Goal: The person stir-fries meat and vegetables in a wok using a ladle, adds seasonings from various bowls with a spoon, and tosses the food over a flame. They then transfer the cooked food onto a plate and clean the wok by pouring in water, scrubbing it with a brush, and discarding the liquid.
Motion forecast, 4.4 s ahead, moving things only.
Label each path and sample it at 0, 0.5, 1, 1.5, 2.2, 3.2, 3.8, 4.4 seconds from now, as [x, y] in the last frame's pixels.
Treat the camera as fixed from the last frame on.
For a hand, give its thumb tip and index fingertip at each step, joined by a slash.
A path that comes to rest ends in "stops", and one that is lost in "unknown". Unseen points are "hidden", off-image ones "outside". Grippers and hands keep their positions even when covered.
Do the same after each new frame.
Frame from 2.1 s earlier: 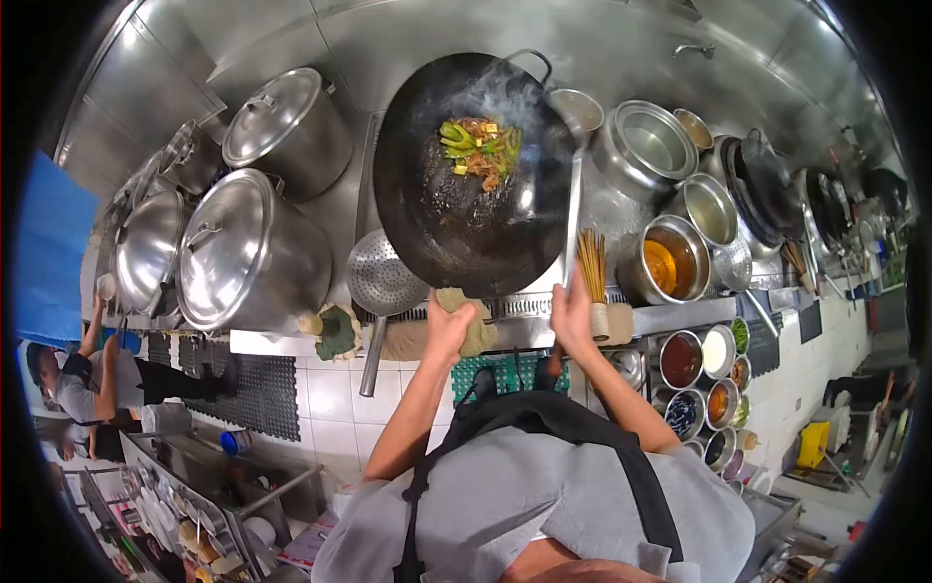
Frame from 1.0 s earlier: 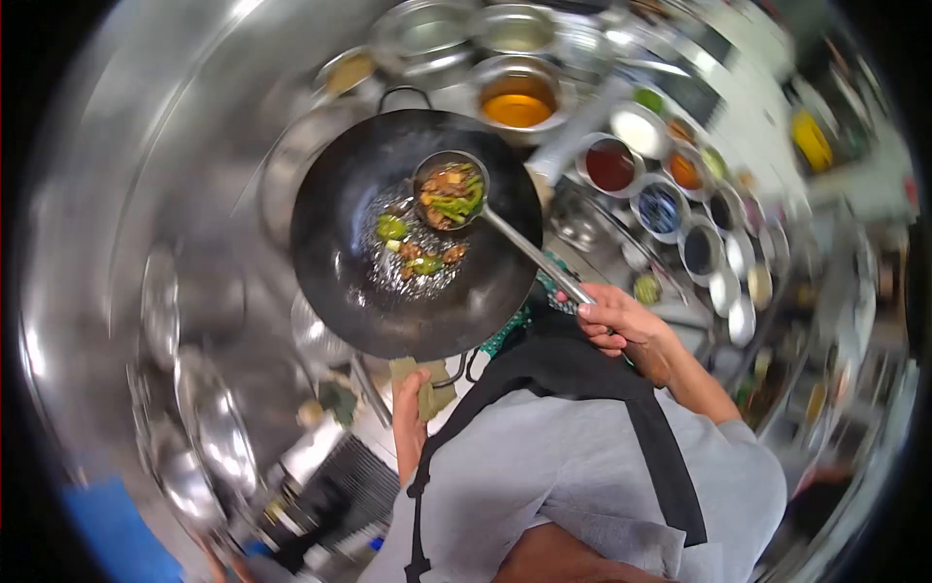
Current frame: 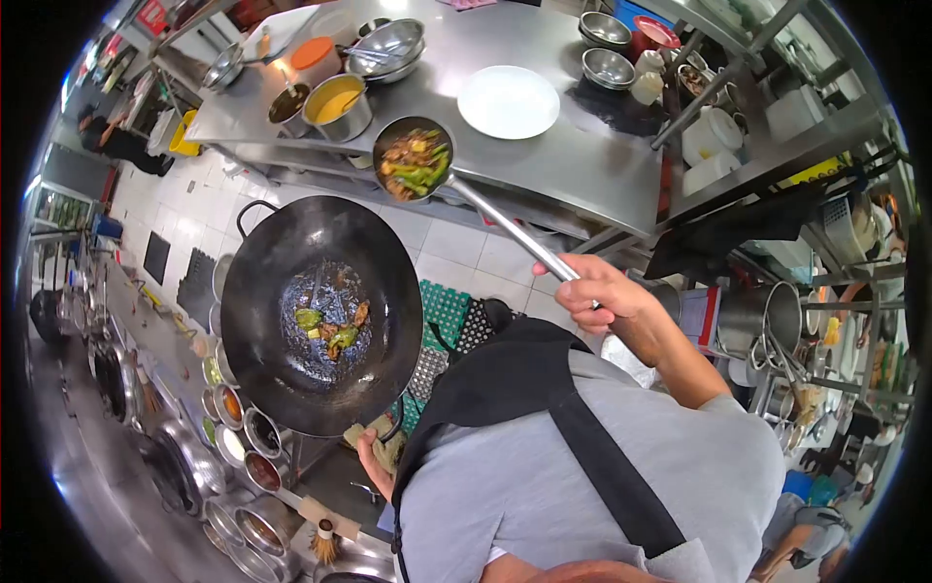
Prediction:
black wok: [320, 315] [354, 231] [363, 226] [374, 226] [385, 223] [383, 214] [406, 200] [418, 201]
long-handled steel ladle: [488, 208] [572, 138] [567, 149] [573, 149] [577, 136] [431, 230] [487, 210] [574, 137]
olive-green cloth: [379, 439] [370, 369] [368, 365] [381, 358] [392, 354] [406, 338] stops
left hand: [388, 440]/[367, 427] [366, 368]/[369, 353] [360, 348]/[369, 340] [372, 340]/[377, 333] [385, 340]/[390, 332] [399, 318]/[393, 313] [398, 314]/[407, 311] [401, 316]/[402, 309]
right hand: [565, 292]/[539, 274] [588, 205]/[581, 192] [572, 196]/[567, 188] [582, 201]/[581, 189] [593, 188]/[596, 168] [515, 263]/[493, 259] [584, 246]/[552, 249] [591, 200]/[590, 179]

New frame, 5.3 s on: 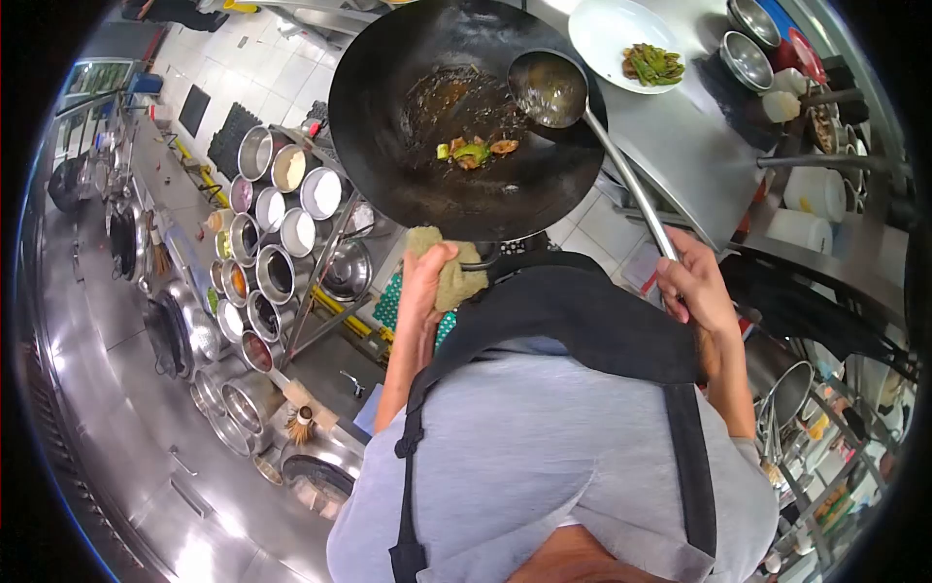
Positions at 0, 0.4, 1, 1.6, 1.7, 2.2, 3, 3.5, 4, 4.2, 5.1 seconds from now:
black wok: [466, 120] [451, 114] [484, 120] [489, 124] [484, 126] [478, 116] [466, 129] [472, 132] [467, 120] [466, 113] [478, 116]
long-handled steel ladle: [612, 152] [524, 182] [681, 138] [692, 129] [690, 125] [620, 129] [522, 198] [516, 212] [596, 144] [576, 168] [736, 120]
olive-green cloth: [451, 270] [448, 263] [434, 272] [436, 273] [434, 275] [449, 264] [440, 268] [436, 272] [439, 274] [447, 263] [433, 267]
right hand: [662, 264]/[648, 235] [620, 280]/[592, 264] [727, 280]/[707, 243] [684, 205]/[699, 178] [688, 200]/[706, 171] [665, 254]/[654, 220] [623, 295]/[596, 268] [629, 293]/[597, 278] [640, 251]/[629, 217] [627, 271]/[616, 242] [733, 246]/[731, 202]

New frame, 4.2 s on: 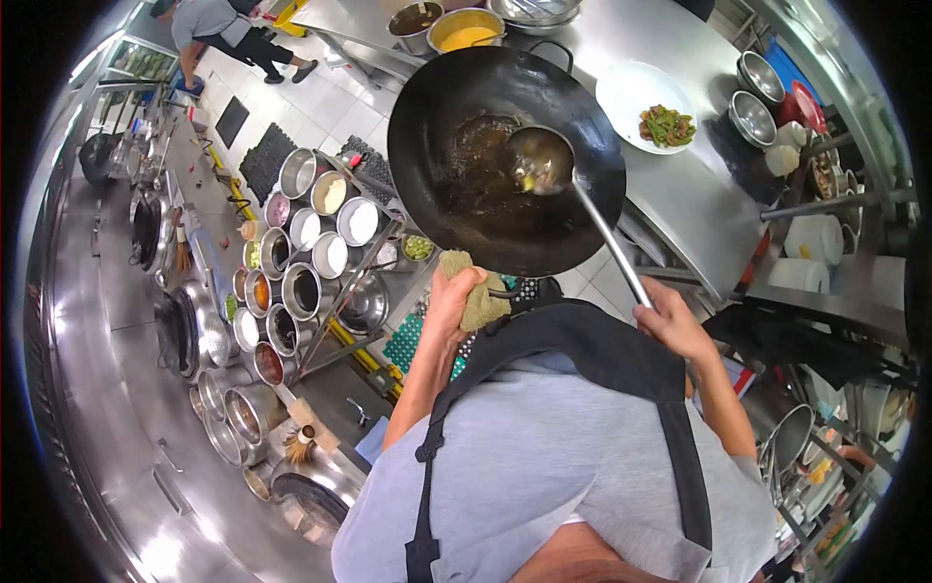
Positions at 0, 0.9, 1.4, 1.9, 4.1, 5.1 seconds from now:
black wok: [505, 162] [507, 168] [503, 176] [491, 184] [316, 507] [316, 507]
long-handled steel ladle: [597, 217] [733, 173] [696, 175] [700, 174] hidden [230, 477]
olive-green cloth: [478, 293] [464, 296] [463, 303] [459, 312] [372, 508] [394, 507]
left hand: [480, 273]/[474, 259] [470, 276]/[475, 269] [464, 280]/[470, 274] [457, 291]/[463, 286] [357, 508]/[372, 518] [474, 431]/[481, 426]
right hand: [637, 310]/[629, 285] [731, 283]/[729, 246] [691, 258]/[703, 230] [695, 259]/[711, 229] [247, 481]/[243, 478] [226, 464]/[234, 471]

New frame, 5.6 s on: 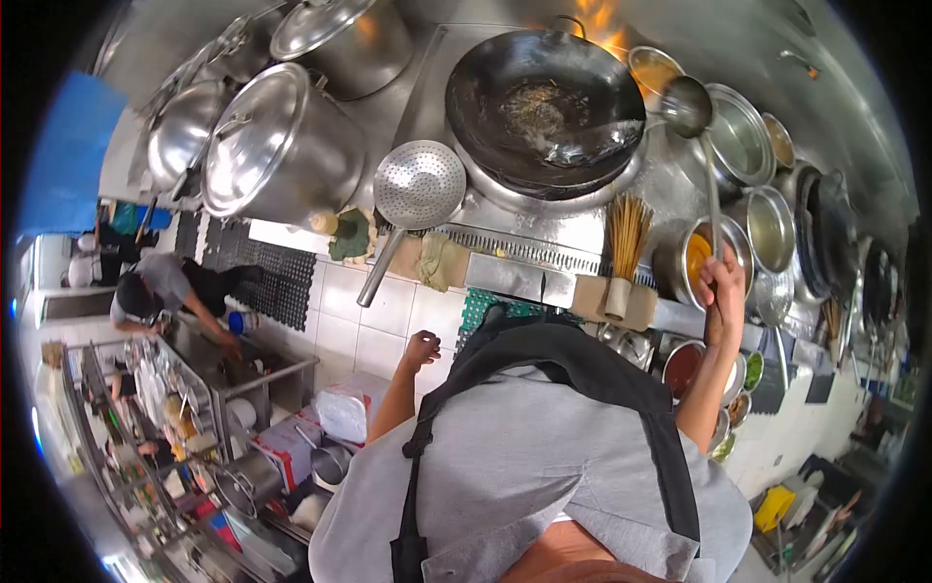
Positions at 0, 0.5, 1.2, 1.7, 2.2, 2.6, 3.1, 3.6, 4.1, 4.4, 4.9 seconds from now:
long-handled steel ladle: [709, 172] [745, 174] [563, 196] [510, 156] [467, 130] [468, 146] [461, 126] [451, 136] [614, 216] [611, 253] [653, 255]
bamboo wok brush: [625, 252] [625, 252] [625, 252] [672, 223] [529, 121] [568, 116] [571, 90] [600, 121] [548, 131] [496, 115] [528, 143]
left hand: [439, 340]/[437, 338] [448, 383]/[448, 384] [530, 206]/[551, 211] [423, 225]/[427, 204] [409, 154]/[418, 147] [403, 163]/[388, 179] [368, 184]/[379, 159] [367, 212]/[375, 182] [541, 297]/[556, 258] [583, 303]/[589, 275] [463, 330]/[472, 313]
right hand: [712, 258]/[706, 238] [753, 197]/[743, 193] [571, 250]/[557, 266] [668, 284]/[683, 254] [568, 155]/[561, 139] [614, 141]/[612, 132] [610, 144]/[609, 101] [618, 160]/[620, 138] [609, 154]/[587, 117] [522, 150]/[524, 132] [560, 172]/[552, 148]

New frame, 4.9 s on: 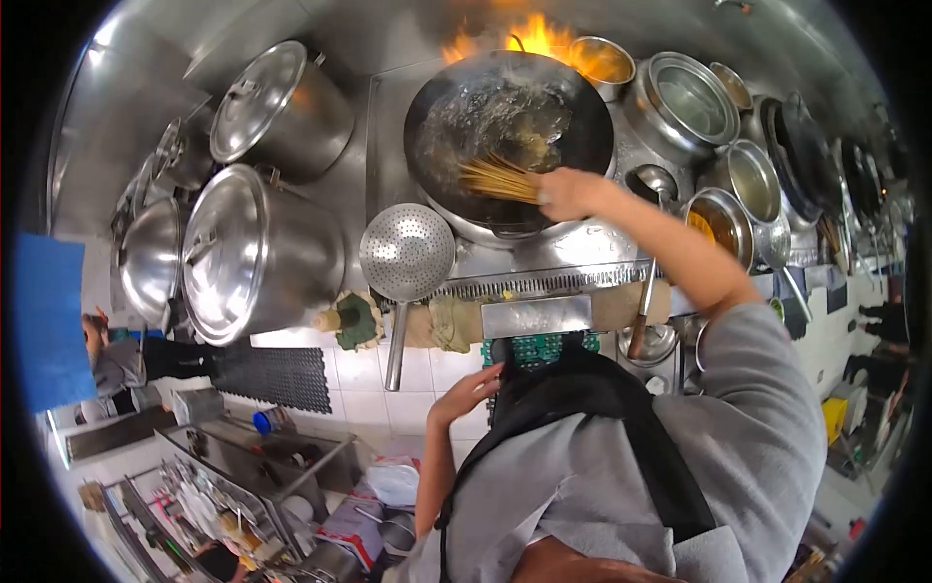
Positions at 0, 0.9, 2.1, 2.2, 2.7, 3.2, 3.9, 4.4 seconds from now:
black wok: [508, 138] [508, 138] [494, 148] [490, 158] [501, 151] [518, 151] [510, 139] [509, 135]
long-handled steel ladle: [650, 262] [650, 262] [650, 262] [650, 262] [650, 262] [650, 262] [655, 244] [719, 172]
bamboo wok brush: [505, 182] [478, 172] [654, 173] [654, 232] [689, 180] [546, 188] [626, 247] [626, 247]
left hand: [499, 385]/[500, 365] [446, 427]/[443, 417] [422, 212]/[418, 231] [403, 211]/[395, 230] [451, 220]/[441, 241] [494, 232]/[486, 253] [499, 218]/[506, 235] [507, 216]/[513, 232]
right hand: [548, 206]/[532, 181] [521, 205]/[507, 173] [676, 232]/[683, 196] [679, 286]/[682, 250] [709, 232]/[715, 201] [579, 237]/[582, 194] [642, 306]/[657, 280] [694, 228]/[691, 227]

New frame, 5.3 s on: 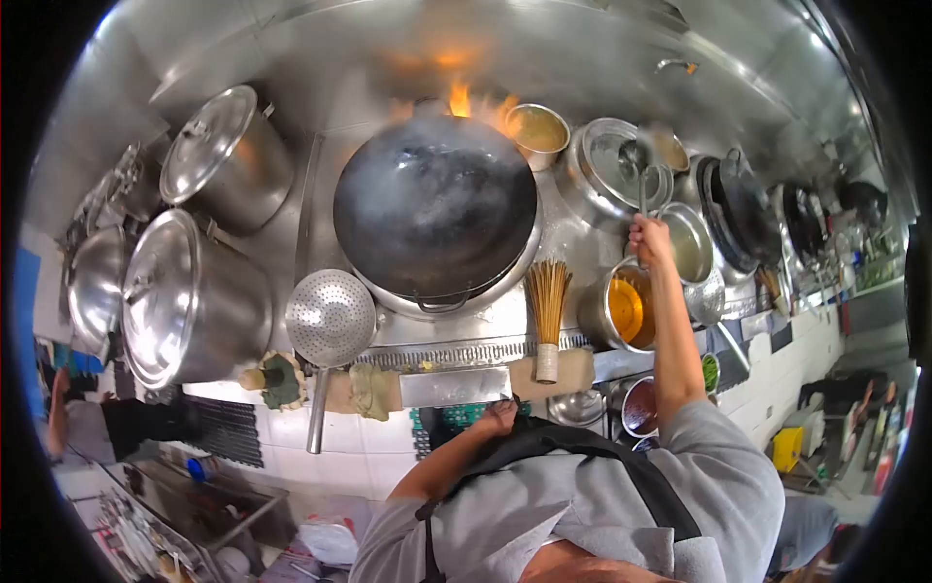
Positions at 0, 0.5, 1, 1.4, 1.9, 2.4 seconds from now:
long-handled steel ladle: [642, 189] [588, 101] [631, 191] [649, 178] [680, 213] [674, 226]
left hand: [510, 420]/[514, 405] [527, 419]/[528, 403] [508, 420]/[507, 408] [404, 460]/[400, 460] [418, 434]/[420, 439] [462, 305]/[453, 308]
right hand: [639, 212]/[640, 222] [611, 128]/[616, 137] [649, 206]/[639, 209] [631, 191]/[613, 187] [641, 234]/[628, 227] [650, 233]/[658, 239]

